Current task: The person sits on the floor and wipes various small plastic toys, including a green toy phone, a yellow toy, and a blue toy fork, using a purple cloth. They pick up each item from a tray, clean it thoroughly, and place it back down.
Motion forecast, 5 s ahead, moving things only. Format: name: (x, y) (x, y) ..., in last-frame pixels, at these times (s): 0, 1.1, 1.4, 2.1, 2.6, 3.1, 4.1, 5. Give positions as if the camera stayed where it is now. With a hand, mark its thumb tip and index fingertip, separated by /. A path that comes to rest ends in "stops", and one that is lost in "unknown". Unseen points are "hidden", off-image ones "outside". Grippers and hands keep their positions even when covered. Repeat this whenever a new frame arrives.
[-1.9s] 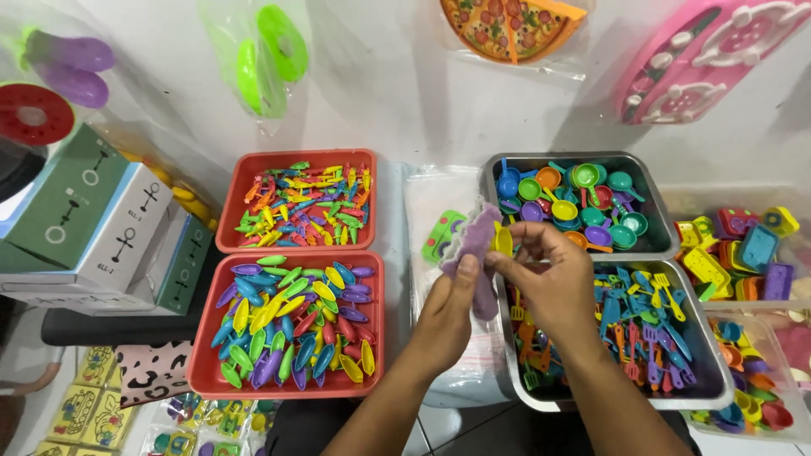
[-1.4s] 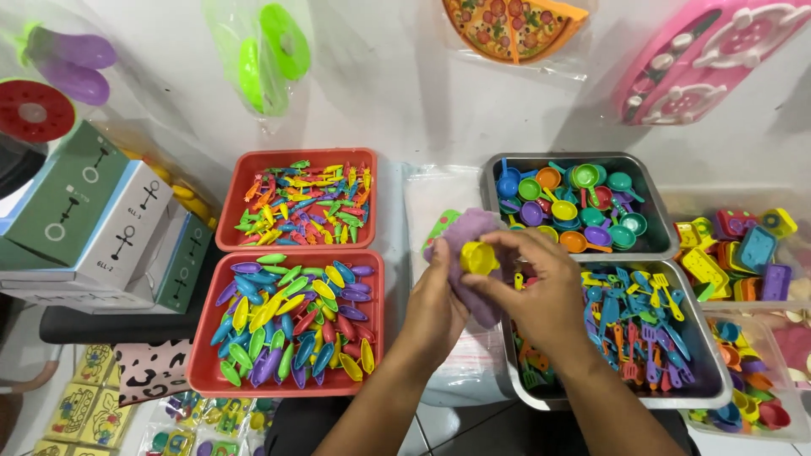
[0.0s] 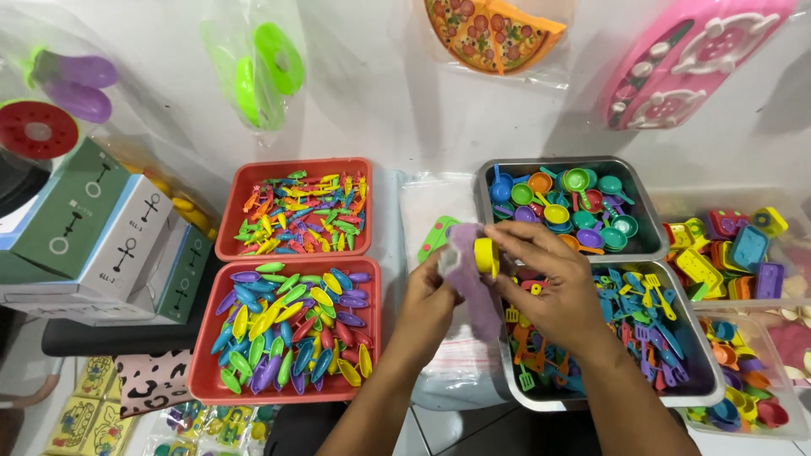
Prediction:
purple cloth: (468, 274) (466, 274) (461, 265) (457, 261) (463, 269) (467, 281) (459, 287) (468, 296)
left hand: (468, 284)/(478, 256) (453, 248)/(470, 248) (466, 251)/(462, 246) (466, 277)/(456, 256) (470, 282)/(469, 266) (466, 279)/(466, 253) (460, 268)/(450, 274) (466, 271)/(461, 260)
right hand: (489, 273)/(485, 227) (480, 273)/(480, 272) (480, 271)/(482, 241) (480, 274)/(466, 252) (485, 265)/(476, 256) (482, 266)/(474, 264) (475, 274)/(469, 246) (481, 268)/(478, 257)

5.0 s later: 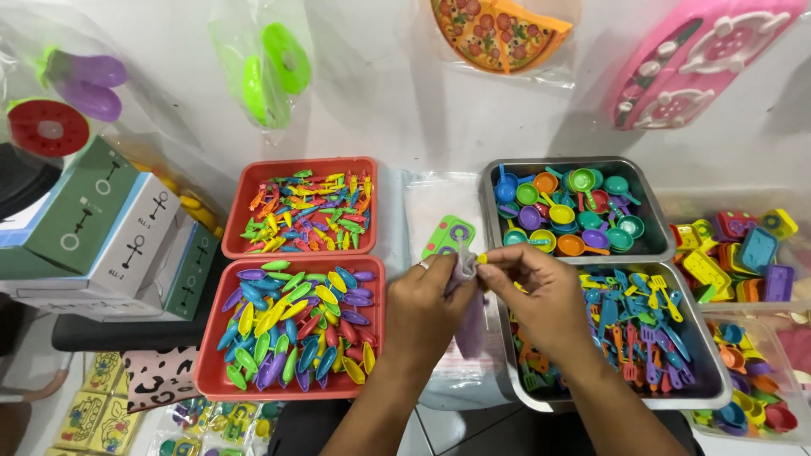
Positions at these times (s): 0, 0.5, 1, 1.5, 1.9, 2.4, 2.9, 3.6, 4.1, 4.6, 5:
purple cloth: (469, 298) (385, 251) (372, 244) (398, 247) (400, 246) (394, 241) (394, 241) (413, 243) (409, 247) (449, 265) (459, 262)
yellow toy pot: (482, 260) (491, 250) (455, 224) stops
blue toy frying pan: hidden hidden hidden hidden hidden hidden hidden hidden (580, 197) (474, 252) (511, 243)
left hand: (467, 272)/(461, 262) (318, 227)/(352, 210) (327, 220)/(349, 217) (377, 219)/(378, 216) (371, 218)/(384, 216) (367, 218)/(382, 214) (368, 215)/(380, 213) (388, 222)/(402, 212) (388, 227)/(399, 215) (473, 263)/(464, 254) (458, 243)/(465, 252)
right hand: (482, 269)/(479, 259) (502, 245)/(493, 231) (465, 221)/(465, 209) (619, 205)/(598, 194) (559, 216)/(548, 207) (544, 201)/(543, 190) (617, 199)/(618, 192) (588, 209)/(593, 199) (600, 188)/(598, 176) (476, 250)/(475, 235) (507, 251)/(503, 236)

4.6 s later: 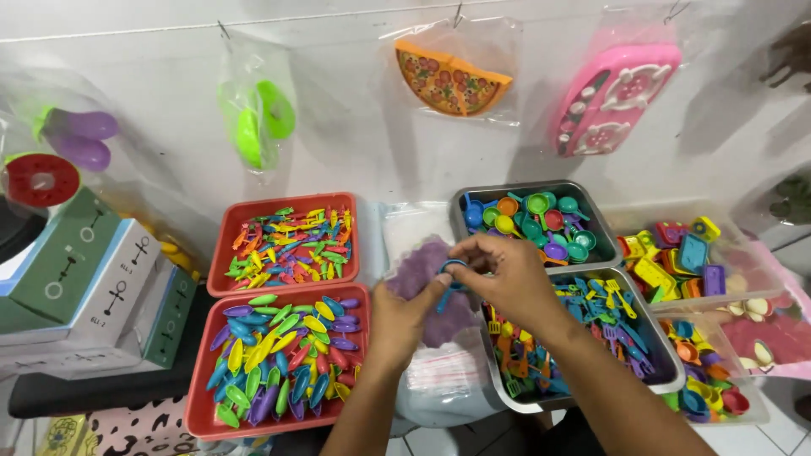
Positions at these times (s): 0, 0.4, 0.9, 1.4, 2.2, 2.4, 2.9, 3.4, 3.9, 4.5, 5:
purple cloth: (431, 286) (440, 284) (464, 275) (454, 272) (441, 263) (450, 272) (439, 264) (465, 300) (444, 265) (437, 260) (478, 293)
blue toy frying pan: (452, 274) (483, 267) (476, 272) (459, 268) (452, 269) (447, 266) (444, 265) (447, 267) (450, 268) (438, 263) (471, 261)
left hand: (452, 284)/(443, 277) (438, 266)/(444, 275) (439, 279)/(448, 293) (454, 283)/(452, 288) (439, 273)/(436, 273) (445, 279)/(462, 284) (439, 280)/(448, 274) (449, 300)/(451, 294) (441, 281)/(438, 276) (435, 271)/(447, 268) (482, 301)/(474, 296)
right hand: (453, 272)/(452, 259) (481, 272)/(477, 260) (480, 281)/(492, 266) (483, 290)/(476, 277) (476, 301)/(468, 281) (475, 295)/(469, 276) (470, 293)/(462, 274) (488, 320)/(486, 314) (476, 302)/(467, 281) (482, 285)/(483, 268) (492, 286)/(487, 273)

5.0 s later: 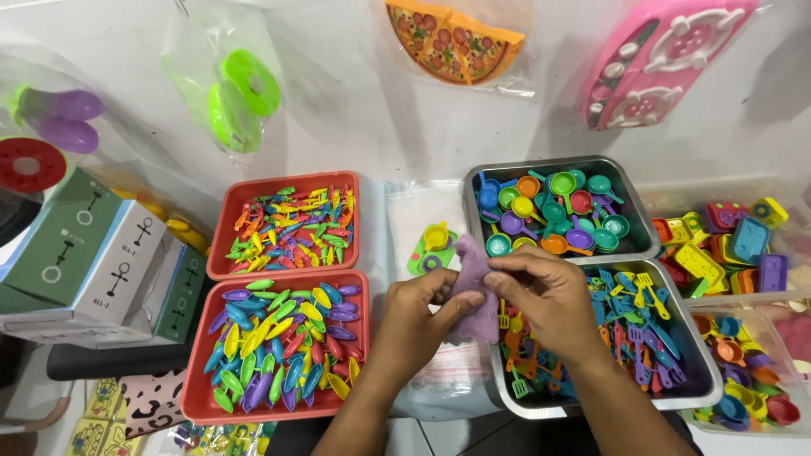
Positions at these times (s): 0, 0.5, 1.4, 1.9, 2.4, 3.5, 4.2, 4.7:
purple cloth: (474, 291) (341, 247) (331, 252) (369, 254) (374, 255) (445, 279) (455, 273) (473, 301)
blue toy frying pan: (470, 253) (506, 250) (415, 229) stops
bunch of blue toy utensils: hidden hidden hidden hidden (583, 311) (472, 282) (488, 287) (493, 280)
left hand: (478, 301)/(470, 295) (328, 261)/(341, 237) (321, 255)/(322, 241) (362, 248)/(365, 246) (365, 250)/(367, 254) (467, 298)/(452, 300) (451, 281)/(454, 302) (475, 307)/(462, 319)
right hand: (490, 283)/(485, 268) (515, 238)/(513, 227) (502, 241)/(500, 225) (568, 308)/(545, 288) (599, 336)/(589, 321) (489, 294)/(490, 268) (500, 279)/(499, 271) (492, 272)/(492, 265)

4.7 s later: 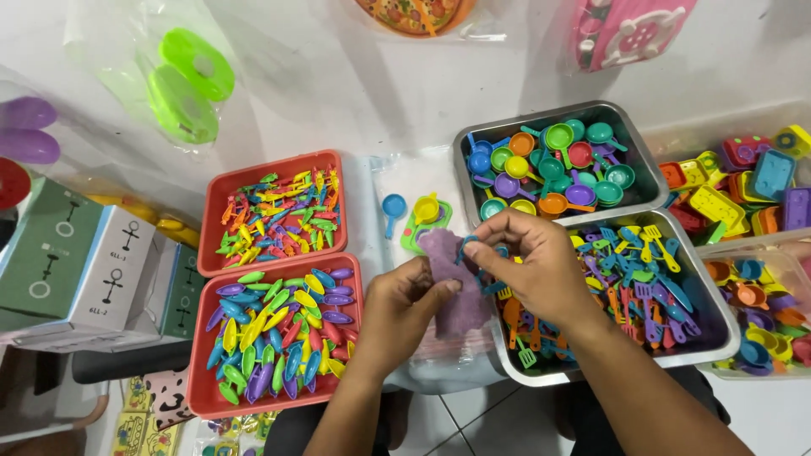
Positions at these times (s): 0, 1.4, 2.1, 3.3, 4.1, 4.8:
purple cloth: (454, 281) (454, 286) (445, 275) (441, 265) (426, 266) (404, 241)
bunch of blue toy utensils: (473, 257) (469, 256) (465, 256) (448, 232) (443, 233) (461, 224)
left hand: (456, 287)/(443, 302) (444, 273)/(448, 262) (434, 274)/(448, 267) (442, 264)/(430, 237) (433, 256)/(413, 243) (382, 234)/(391, 230)
right hand: (471, 249)/(471, 242) (472, 266)/(461, 253) (466, 270)/(462, 250) (471, 241)/(479, 235) (462, 255)/(466, 241) (492, 227)/(500, 226)

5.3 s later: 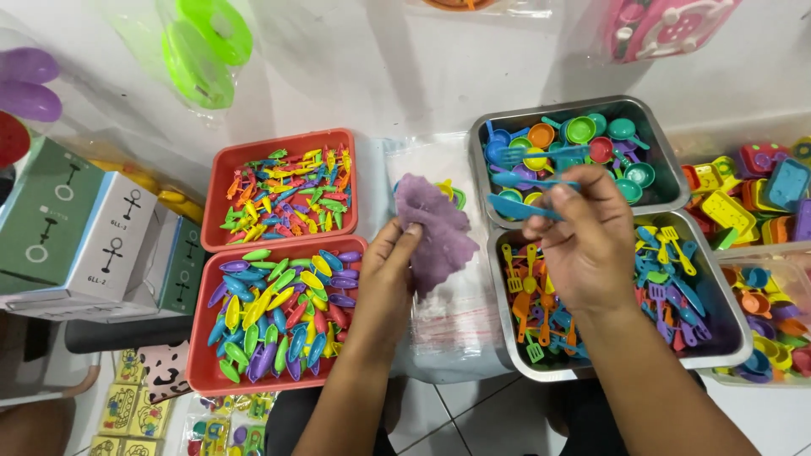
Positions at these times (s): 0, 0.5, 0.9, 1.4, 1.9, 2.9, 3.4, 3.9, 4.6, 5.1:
purple cloth: (437, 232) (435, 239) (449, 239) (428, 237) (435, 230) (433, 233) (446, 227) (457, 254) (432, 248) (416, 238)
bunch of blue toy utensils: (530, 181) (451, 213) (475, 206) (461, 207) (461, 213) (507, 219) (460, 269) (483, 270) (453, 251) (471, 247)
left hand: (416, 226)/(430, 215) (428, 233)/(437, 234) (447, 235)/(446, 249) (420, 217)/(421, 237) (433, 229)/(441, 233) (401, 225)/(422, 227) (419, 228)/(433, 222) (460, 249)/(455, 229) (437, 230)/(419, 220) (413, 227)/(395, 213)
right hand: (560, 193)/(564, 185) (462, 247)/(469, 220) (472, 242)/(481, 207) (458, 258)/(483, 206) (460, 247)/(464, 210) (537, 190)/(550, 181) (465, 266)/(461, 231) (483, 241)/(475, 228) (455, 275)/(432, 220) (464, 246)/(459, 239)

